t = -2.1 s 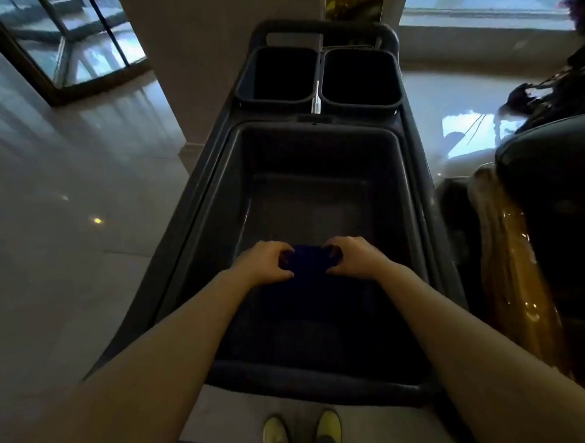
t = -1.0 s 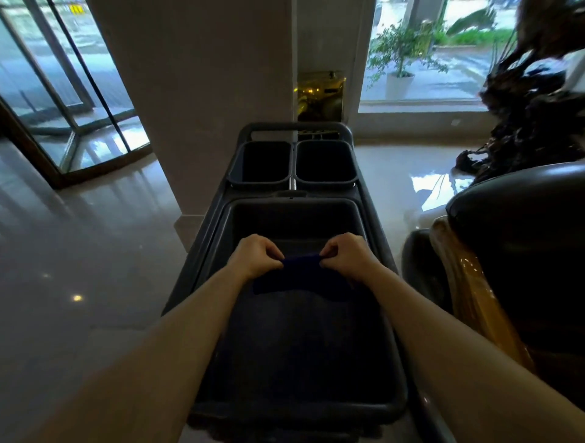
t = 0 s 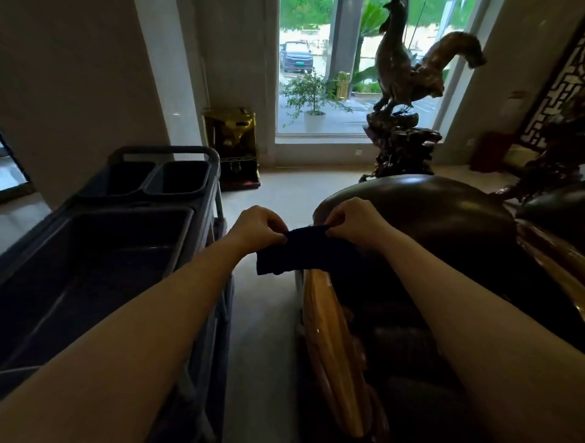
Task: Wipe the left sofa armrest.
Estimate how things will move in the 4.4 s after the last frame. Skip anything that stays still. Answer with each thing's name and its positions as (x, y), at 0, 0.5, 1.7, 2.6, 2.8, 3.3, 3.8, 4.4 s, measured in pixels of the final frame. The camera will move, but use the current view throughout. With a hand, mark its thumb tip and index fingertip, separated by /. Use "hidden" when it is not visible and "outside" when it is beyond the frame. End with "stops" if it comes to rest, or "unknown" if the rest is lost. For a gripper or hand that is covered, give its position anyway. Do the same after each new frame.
blue cloth: (307, 250) (335, 266) (327, 291) (314, 251) (315, 253) (320, 275) (329, 299) (329, 300)
left hand: (284, 241)/(289, 236) (319, 260)/(322, 256) (323, 285)/(313, 275) (311, 245)/(306, 237) (311, 248)/(309, 241) (316, 270)/(315, 263) (321, 302)/(315, 284) (321, 296)/(322, 294)
right hand: (329, 234)/(325, 230) (350, 255)/(347, 252) (329, 284)/(340, 276) (318, 245)/(322, 239) (318, 247)/(321, 242) (324, 269)/(323, 264) (335, 297)/(338, 282) (339, 303)/(336, 298)

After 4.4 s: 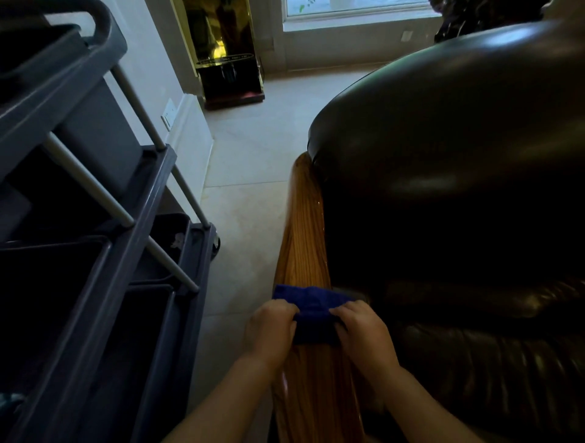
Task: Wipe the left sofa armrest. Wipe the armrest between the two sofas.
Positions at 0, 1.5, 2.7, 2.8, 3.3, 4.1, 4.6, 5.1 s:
blue cloth: (314, 313) hidden hidden outside outside outside outside outside

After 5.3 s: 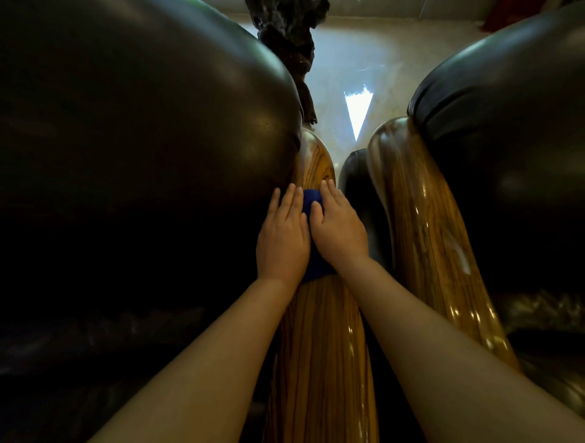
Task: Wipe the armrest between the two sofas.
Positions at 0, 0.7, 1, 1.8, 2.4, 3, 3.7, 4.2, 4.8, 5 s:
blue cloth: (310, 232) (318, 406) outside hidden hidden hidden (566, 394) (509, 361) (465, 283) (451, 237)
left hand: (302, 212)/(297, 187) (308, 403)/(298, 347) outside/(290, 389) unknown
right hand: (314, 202)/(324, 179) (321, 377)/(346, 329) outside/(353, 390) unknown

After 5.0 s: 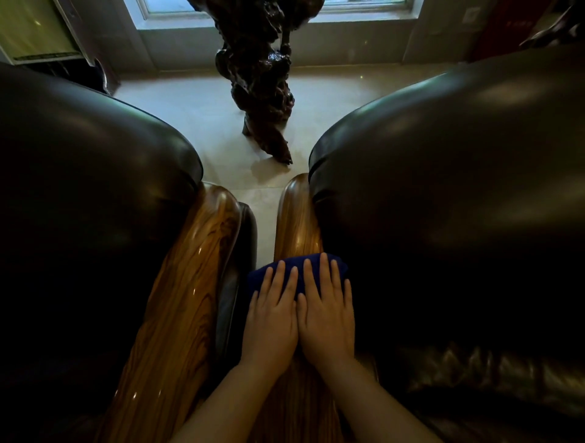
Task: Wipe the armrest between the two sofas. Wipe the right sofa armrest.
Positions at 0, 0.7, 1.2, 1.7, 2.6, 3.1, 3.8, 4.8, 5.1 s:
blue cloth: (298, 297) (293, 266) (296, 343) (298, 356) hidden hidden hidden hidden hidden
left hand: (297, 300)/(290, 266) (293, 265)/(291, 239) (278, 326)/(286, 295) (279, 323)/(283, 315) unknown
right hand: (302, 295)/(311, 260) (299, 263)/(304, 238) (310, 336)/(307, 304) (315, 325)/(308, 318) unknown

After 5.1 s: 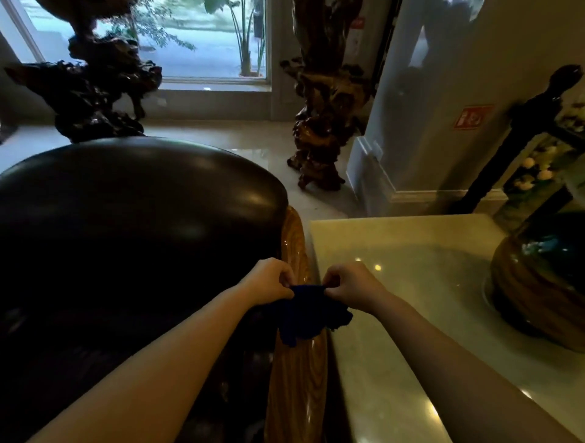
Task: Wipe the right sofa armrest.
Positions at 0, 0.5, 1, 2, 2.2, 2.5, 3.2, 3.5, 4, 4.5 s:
blue cloth: (309, 311) (303, 318) (297, 316) (297, 286) (296, 267) (298, 257) (301, 298) (302, 299) (303, 304) (301, 292)
left hand: (293, 295)/(297, 287) (290, 291)/(296, 288) (295, 311)/(290, 290) (293, 274)/(285, 258) (293, 248)/(286, 232) (292, 233)/(290, 222) (289, 280)/(292, 262) (291, 288)/(293, 269) (294, 288)/(296, 284) (290, 261)/(293, 254)
right hand: (326, 291)/(323, 291) (313, 289)/(310, 287) (299, 301)/(305, 282) (298, 268)/(304, 254) (296, 246)/(302, 233) (297, 232)/(297, 222) (307, 279)/(306, 260) (305, 286)/(304, 270) (309, 289)/(307, 284) (314, 259)/(312, 256)

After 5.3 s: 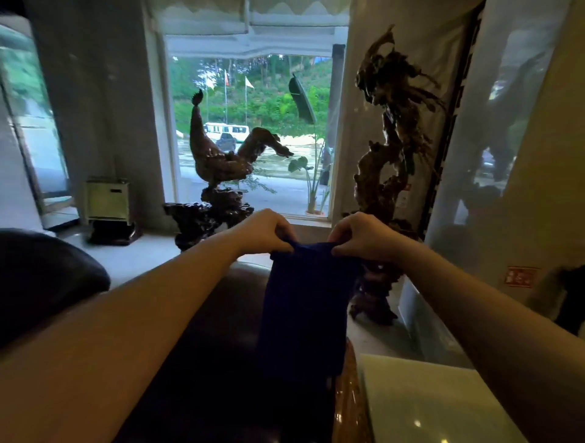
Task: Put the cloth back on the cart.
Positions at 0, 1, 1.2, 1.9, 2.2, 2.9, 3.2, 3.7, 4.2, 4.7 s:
blue cloth: (307, 309) outside hidden outside outside outside outside outside outside outside
left hand: (290, 251)/(295, 245) outside unknown
right hand: (334, 252)/(331, 248) outside outside outside outside outside outside outside outside outside

